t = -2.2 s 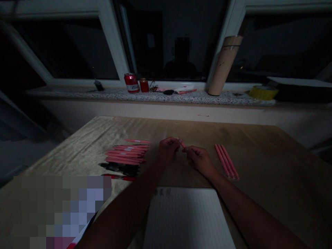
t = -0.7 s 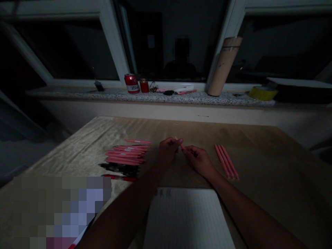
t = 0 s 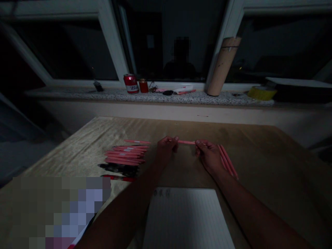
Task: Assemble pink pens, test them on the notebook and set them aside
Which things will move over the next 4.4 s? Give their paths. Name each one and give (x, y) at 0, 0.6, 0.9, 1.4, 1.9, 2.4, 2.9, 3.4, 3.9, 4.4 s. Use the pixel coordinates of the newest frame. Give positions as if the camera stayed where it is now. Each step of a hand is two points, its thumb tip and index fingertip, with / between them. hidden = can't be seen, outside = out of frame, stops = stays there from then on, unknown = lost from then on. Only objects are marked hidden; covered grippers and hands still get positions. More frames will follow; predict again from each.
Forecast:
pink pen barrel: (192, 142) (194, 142) (195, 142) (194, 142) (194, 142) (194, 142) (183, 148) (182, 155) stops
right hand: (197, 142)/(196, 143) (202, 140)/(202, 145) (203, 140)/(203, 145) (201, 141)/(200, 144) (201, 141)/(200, 145) (201, 141)/(200, 144) (186, 152)/(185, 150) (182, 157)/(178, 153) (181, 159)/(180, 153) (180, 161)/(178, 153)

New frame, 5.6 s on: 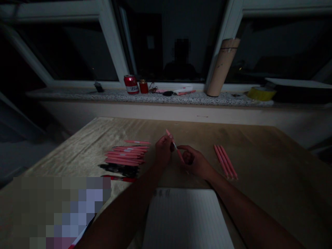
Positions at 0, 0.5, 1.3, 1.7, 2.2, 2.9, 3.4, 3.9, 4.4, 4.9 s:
pink pen barrel: (182, 160) (187, 163) (192, 167) (192, 169) stops
short pink pen tip section: (169, 135) (167, 134) hidden hidden hidden (168, 155) stops
white pen refill: (175, 147) (177, 150) (184, 149) (183, 150) (184, 151) (182, 151) (183, 151) (182, 151) (182, 151) (177, 144)
left hand: (172, 135)/(172, 143) (169, 136)/(171, 143) (167, 151)/(162, 151) (169, 146)/(165, 147) (181, 142)/(177, 149) (168, 150)/(162, 149) (166, 150)/(161, 148) (175, 142)/(172, 153) (184, 149)/(178, 156) (174, 137)/(173, 143)
right hand: (180, 166)/(176, 149) (180, 158)/(181, 157) (184, 154)/(187, 155) stops

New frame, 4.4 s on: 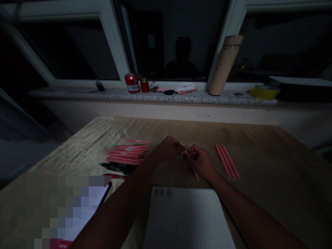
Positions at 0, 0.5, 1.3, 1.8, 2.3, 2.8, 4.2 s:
pink pen barrel: (193, 169) (193, 169) (193, 170) (192, 167) (189, 154) (187, 154) hidden
white pen refill: (184, 150) (179, 143) (174, 156) (173, 159) (171, 165) stops
left hand: (185, 148)/(180, 155) (175, 136)/(174, 142) (175, 148)/(172, 150) (175, 149)/(171, 149) (175, 148)/(171, 148) (177, 154)/(178, 150) (179, 155)/(178, 156)
right hand: (185, 155)/(189, 157) (184, 155)/(188, 157) (184, 155)/(188, 157) (184, 154)/(186, 156) (185, 152)/(180, 148) (188, 156)/(183, 152) (188, 158)/(181, 156)

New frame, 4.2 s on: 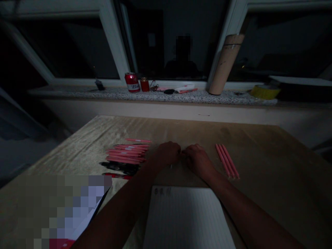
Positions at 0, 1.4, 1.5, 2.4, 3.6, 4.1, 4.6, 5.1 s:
small pink pen plunger: hidden hidden hidden (184, 147) (176, 155) stops
left hand: (179, 155)/(178, 155) (178, 154)/(176, 153) (178, 154)/(175, 153) (178, 152)/(175, 152) (164, 138)/(168, 143) stops
right hand: (188, 157)/(181, 156) (190, 156)/(184, 154) (189, 156)/(184, 154) (190, 152)/(184, 147) (215, 137)/(207, 141) stops

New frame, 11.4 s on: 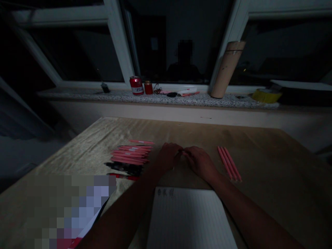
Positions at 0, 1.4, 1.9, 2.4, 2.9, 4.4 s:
right hand: (187, 156)/(183, 153) (196, 147)/(198, 140) (193, 149)/(192, 144) (188, 152)/(187, 147) (191, 150)/(190, 146) (192, 148)/(191, 142)

